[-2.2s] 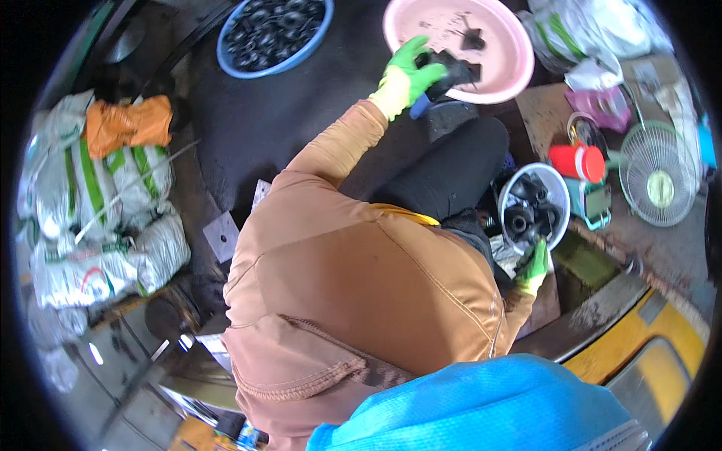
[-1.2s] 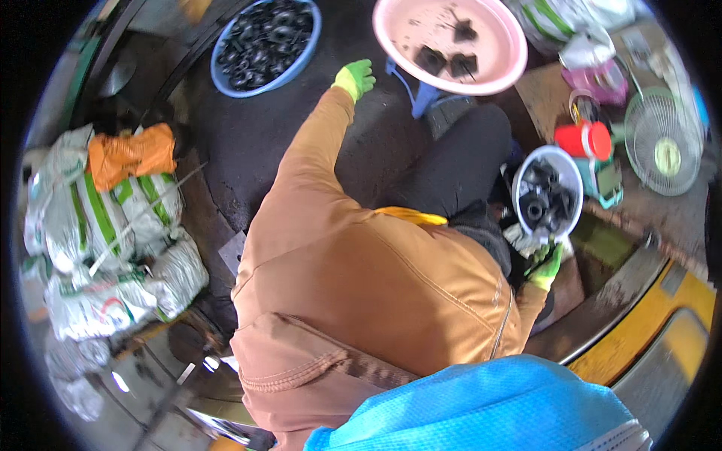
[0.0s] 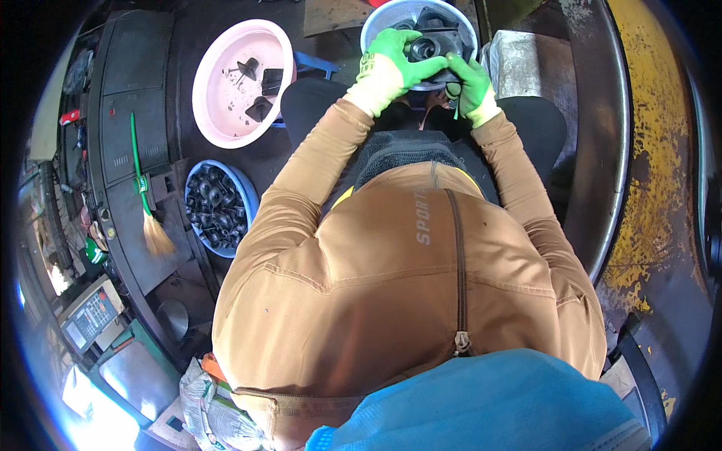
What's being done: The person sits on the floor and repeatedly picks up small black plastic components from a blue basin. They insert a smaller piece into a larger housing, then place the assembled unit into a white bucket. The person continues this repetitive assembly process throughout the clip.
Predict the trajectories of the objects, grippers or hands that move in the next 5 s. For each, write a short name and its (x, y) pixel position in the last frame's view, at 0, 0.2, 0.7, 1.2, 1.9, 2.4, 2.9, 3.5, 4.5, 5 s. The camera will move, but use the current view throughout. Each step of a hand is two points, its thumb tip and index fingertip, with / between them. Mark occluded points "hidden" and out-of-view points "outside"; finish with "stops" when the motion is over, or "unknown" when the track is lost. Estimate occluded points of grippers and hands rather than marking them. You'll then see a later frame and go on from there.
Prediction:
black plastic horn with square flange: (431, 54) (432, 67) (462, 72) (462, 94) (457, 85) (455, 108) (471, 75) (466, 101) (478, 91) (463, 127)
green-handled trimming knife: (457, 104) (466, 117) hidden hidden hidden hidden hidden hidden hidden hidden
left hand: (433, 68)/(414, 35) (456, 89)/(451, 46) (488, 85)/(460, 49) (480, 121)/(473, 71) (467, 115)/(481, 74) (461, 137)/(476, 97) (465, 99)/(486, 30) (474, 133)/(487, 93) (496, 117)/(479, 65) (463, 162)/(484, 115)
right hand: (450, 55)/(442, 52) (471, 54)/(447, 59) (441, 76)/(448, 50) (446, 122)/(441, 87) (422, 113)/(424, 74) (432, 147)/(419, 101) (422, 96)/(434, 52) (432, 124)/(425, 87) (458, 82)/(450, 55) (424, 164)/(424, 95)

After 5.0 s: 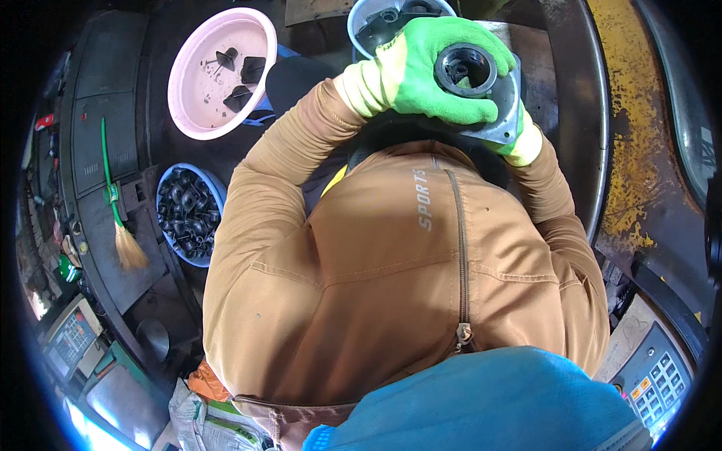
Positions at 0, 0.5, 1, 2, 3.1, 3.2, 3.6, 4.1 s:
black plastic horn with square flange: (476, 83) (471, 56) (472, 67) outside outside outside outside outside
left hand: (482, 113)/(500, 69) (473, 85)/(503, 28) (483, 101)/(496, 55) (427, 8)/outside (490, 4)/outside (493, 6)/outside outside outside
right hand: (434, 125)/(435, 57) (425, 77)/(428, 29) (428, 102)/(433, 46) (633, 117)/(628, 98) unknown

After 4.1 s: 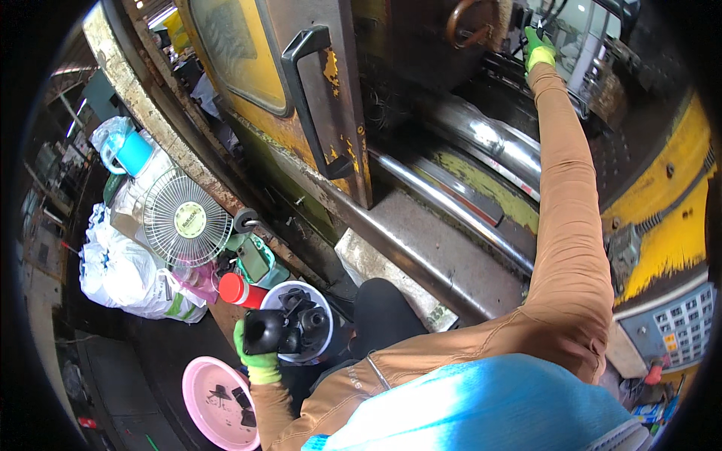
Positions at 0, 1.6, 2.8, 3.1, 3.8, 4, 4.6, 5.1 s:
black plastic horn with square flange: (263, 331) (256, 348) (296, 354) (306, 364) (311, 372) (312, 369) (318, 366) (319, 364)
black plastic horn with square flange: hidden (215, 319) (206, 396) stops
green-handled trimming knife: hidden hidden hidden hidden (532, 198) (525, 196) (511, 216) (515, 207)
yellow sliding machine door with window: (265, 68) (272, 78) (377, 97) (457, 103) stops
left hand: (255, 323)/(258, 312) (223, 335)/(226, 320) (296, 352)/(290, 341) (316, 359)/(314, 347) (320, 372)/(317, 361) (322, 371)/(318, 361) (307, 358)/(316, 354) (307, 357)/(316, 354)
right hand: (524, 28)/(532, 34) (325, 93)/(321, 90) (429, 90)/(413, 94) (475, 122)/(454, 131) (546, 159)/(516, 146) (540, 155)/(503, 134) (516, 176)/(493, 151) (525, 167)/(503, 134)

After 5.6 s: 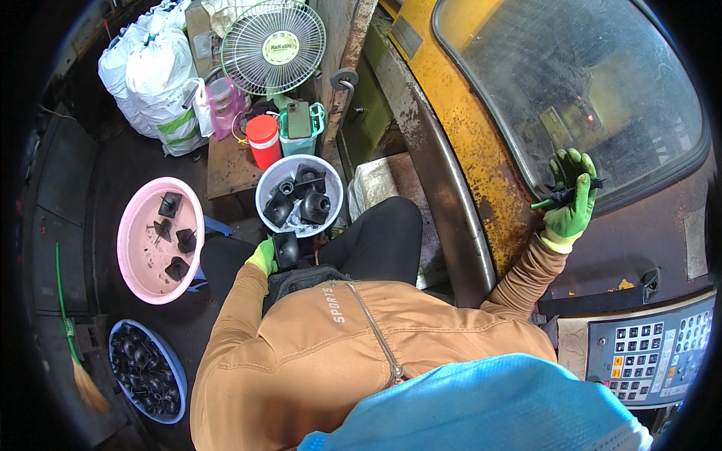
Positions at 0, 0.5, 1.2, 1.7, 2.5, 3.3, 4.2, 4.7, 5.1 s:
black plastic horn with square flange: (285, 249) (282, 238) (277, 188) (313, 198) (288, 185) (302, 207) (304, 198) (296, 191) (284, 173)
green-handled trimming knife: (565, 195) (564, 195) (558, 192) (476, 187) (340, 189) (310, 193) (318, 188) (303, 192) (340, 231)
left hand: (279, 238)/(287, 241) (287, 233)/(292, 226) (305, 186)/(286, 162) (287, 170)/(281, 166) (298, 195)/(285, 169) (306, 226)/(303, 195) (304, 198)/(304, 176) (303, 190)/(297, 160) (304, 181)/(284, 158)
right hand: (584, 176)/(583, 155) (586, 176)/(583, 153) (571, 166)/(565, 148) (326, 200)/(327, 184) (342, 195)/(334, 189) (317, 197)/(314, 187) (320, 199)/(318, 185) (300, 201)/(296, 190) (331, 169)/(322, 184)

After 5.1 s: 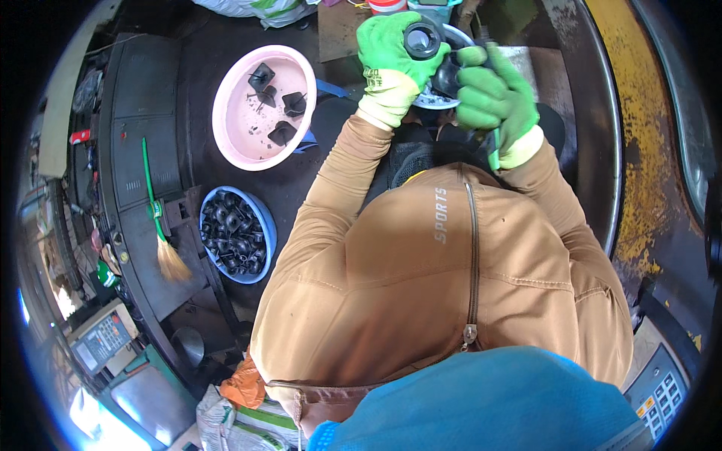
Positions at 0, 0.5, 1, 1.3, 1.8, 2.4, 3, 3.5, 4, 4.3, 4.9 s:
black plastic horn with square flange: (423, 41) (413, 42) (400, 54) (422, 50) (407, 79) (397, 71) (396, 56) (392, 54) (367, 46) (368, 57) (329, 72)
green-handled trimming knife: (493, 124) (494, 103) (476, 103) (466, 109) (451, 85) (431, 56) (426, 55) (425, 58) (496, 114) (490, 85) (468, 92)
left hand: (449, 54)/(424, 23) (438, 52)/(401, 20) (407, 57)/(393, 28) (423, 67)/(394, 19) (365, 48)/(418, 43) (367, 37)/(400, 27) (372, 36)/(378, 5) (398, 56)/(363, 1) (350, 60)/(340, 7) (308, 54)/(352, 25) (267, 80)/(324, 36)
right hand: (490, 47)/(479, 62) (500, 57)/(487, 64) (479, 55)/(457, 64) (454, 51)/(442, 43) (444, 35)/(441, 15) (445, 73)/(434, 58) (429, 78)/(423, 58) (428, 84)/(419, 82) (502, 34)/(483, 37) (499, 41)/(484, 45) (466, 50)/(447, 54)

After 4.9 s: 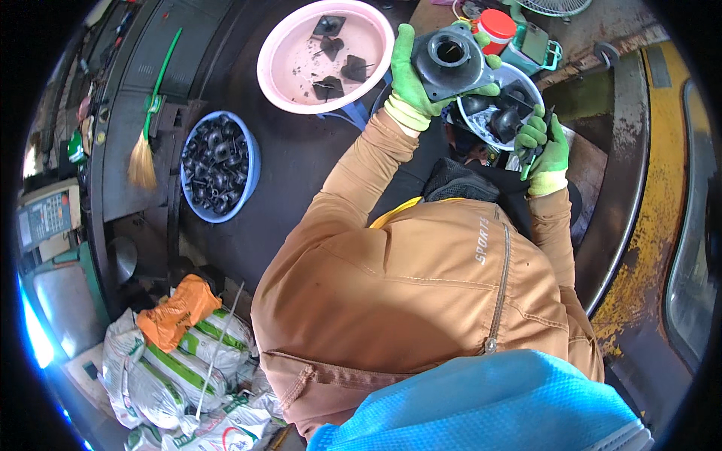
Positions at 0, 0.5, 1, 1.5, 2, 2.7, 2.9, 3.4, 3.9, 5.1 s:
black plastic horn with square flange: (450, 60) (375, 84) (292, 192) hidden hidden hidden hidden hidden hidden hidden
black plastic horn with square flange: (505, 123) (505, 123) (505, 123) (505, 123) (505, 123) (505, 123) (507, 137) (518, 143) (502, 164) (527, 132)
green-handled trimming knife: (536, 147) (523, 145) (526, 155) (529, 164) (532, 173) (521, 177) (513, 176) (524, 192) (528, 162) (531, 142)
left hand: (391, 27)/(465, 29) (335, 69)/(368, 57) (292, 196)/(291, 196) (295, 149)/(297, 150) (366, 87)/(365, 84) (483, 105)/(489, 98) (493, 150)/(510, 146) (538, 165)/(537, 146) (507, 184)/(514, 162) (523, 141)/(545, 121)
right hand: (553, 114)/(539, 108) (529, 116)/(518, 118) (548, 137)/(540, 139) (543, 137)/(533, 139) (547, 150)/(537, 148) (540, 143)/(525, 144) (529, 140)/(517, 130) (544, 152)/(532, 140) (539, 166)/(534, 150) (527, 150)/(522, 139)

